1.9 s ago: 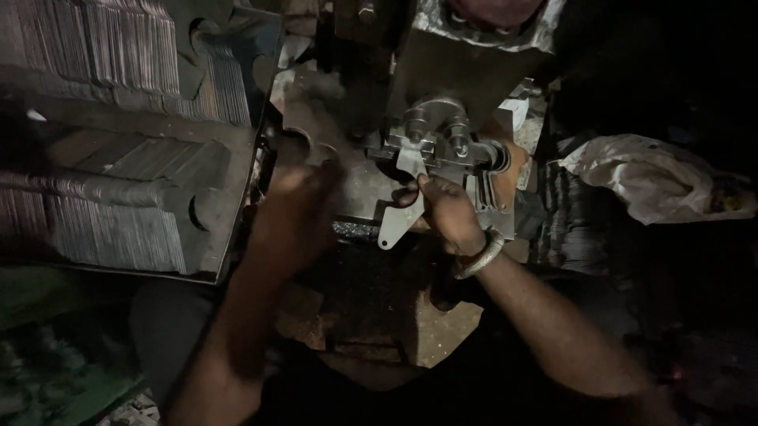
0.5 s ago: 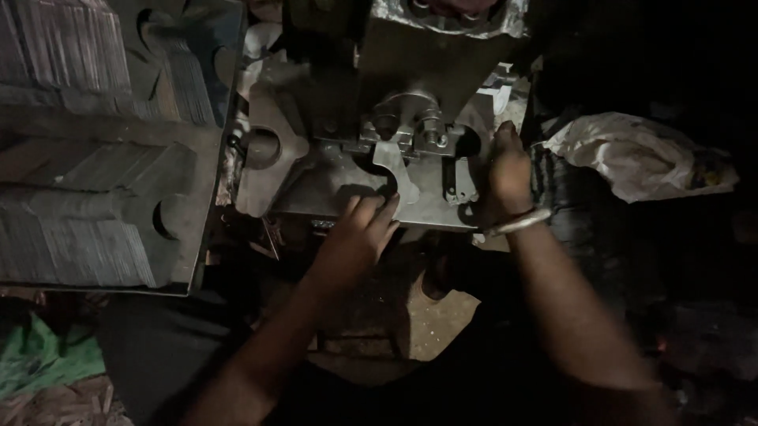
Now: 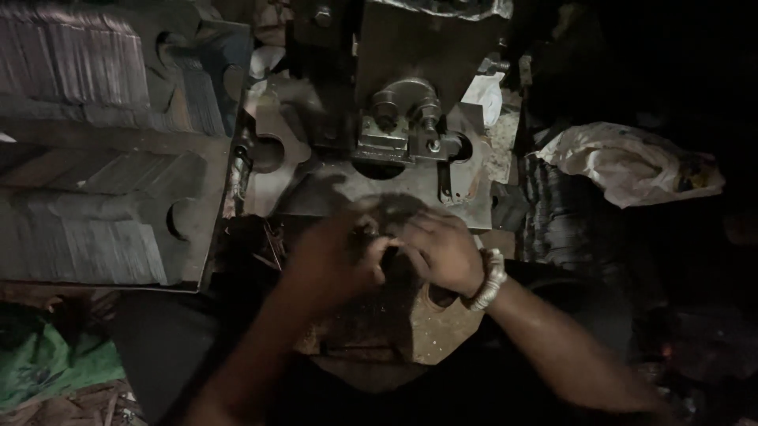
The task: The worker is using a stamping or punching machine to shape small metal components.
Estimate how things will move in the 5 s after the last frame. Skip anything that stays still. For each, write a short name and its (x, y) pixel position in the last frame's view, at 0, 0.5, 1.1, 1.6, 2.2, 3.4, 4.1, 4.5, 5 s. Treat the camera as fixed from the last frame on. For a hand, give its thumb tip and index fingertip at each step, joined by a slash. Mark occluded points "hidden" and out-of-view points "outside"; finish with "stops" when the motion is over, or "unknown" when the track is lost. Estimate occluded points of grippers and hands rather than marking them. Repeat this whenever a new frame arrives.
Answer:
flat notched metal plate: (391, 225) (383, 195) (396, 216) (488, 169) (469, 157) (469, 157) hidden hidden hidden
flat notched metal plate: (288, 151) (290, 150) (348, 195) (396, 186) (389, 184) (378, 197) (487, 166) (486, 180) (468, 156)
flat notched metal plate: hidden hidden (287, 154) (287, 154) (287, 154) (282, 147) (392, 190) stops
left hand: (384, 243)/(375, 203) (285, 200)/(274, 168) (369, 238)/(375, 209) (390, 233)/(391, 200) (389, 234)/(387, 204) (283, 194)/(277, 168) (390, 241)/(391, 215) (392, 232)/(393, 206) (394, 232)/(394, 208)
right hand: (401, 243)/(391, 226) (395, 173)/(387, 190) (415, 191)/(412, 204) (476, 142)/(482, 138) (401, 228)/(390, 188) (396, 174)/(382, 188) (494, 160)/(489, 166) (485, 146)/(485, 142) (450, 192)/(439, 169)

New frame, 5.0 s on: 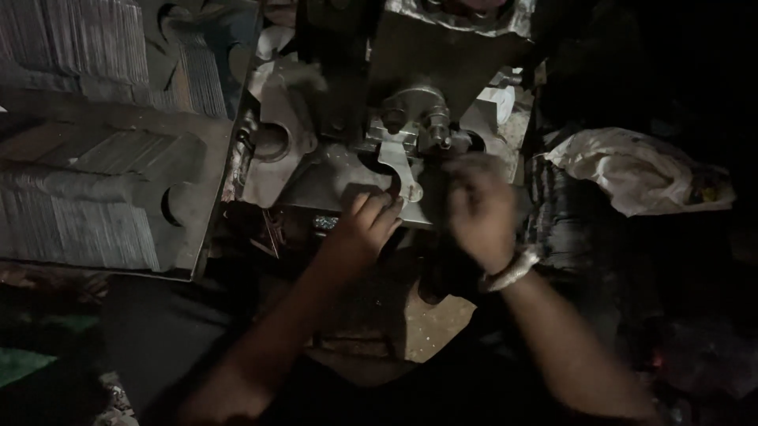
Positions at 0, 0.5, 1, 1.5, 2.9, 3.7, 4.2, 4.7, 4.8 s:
flat notched metal plate: (404, 183) (395, 214) (387, 190) (388, 194) (495, 179) (492, 158) stops
flat notched metal plate: (293, 140) (293, 140) (293, 140) (292, 139) (405, 179) (390, 208) (389, 196) (389, 197) (402, 202)
flat notched metal plate: hidden hidden hidden hidden (296, 143) (296, 143) (294, 143) (342, 181) (358, 185)
left hand: (398, 227)/(400, 202) (391, 249)/(385, 209) (286, 184)/(278, 153) (288, 193)/(281, 177) (403, 223)/(406, 198) (335, 208)/(338, 179) (286, 183)/(279, 158) (356, 225)/(364, 202) (373, 235)/(379, 214)
right hand: (459, 188)/(450, 165) (411, 229)/(404, 212) (404, 164)/(398, 173) (406, 167)/(391, 180) (494, 135)/(502, 133) (406, 216)/(402, 217) (403, 166)/(394, 182) (411, 177)/(404, 189) (425, 190)/(419, 195)

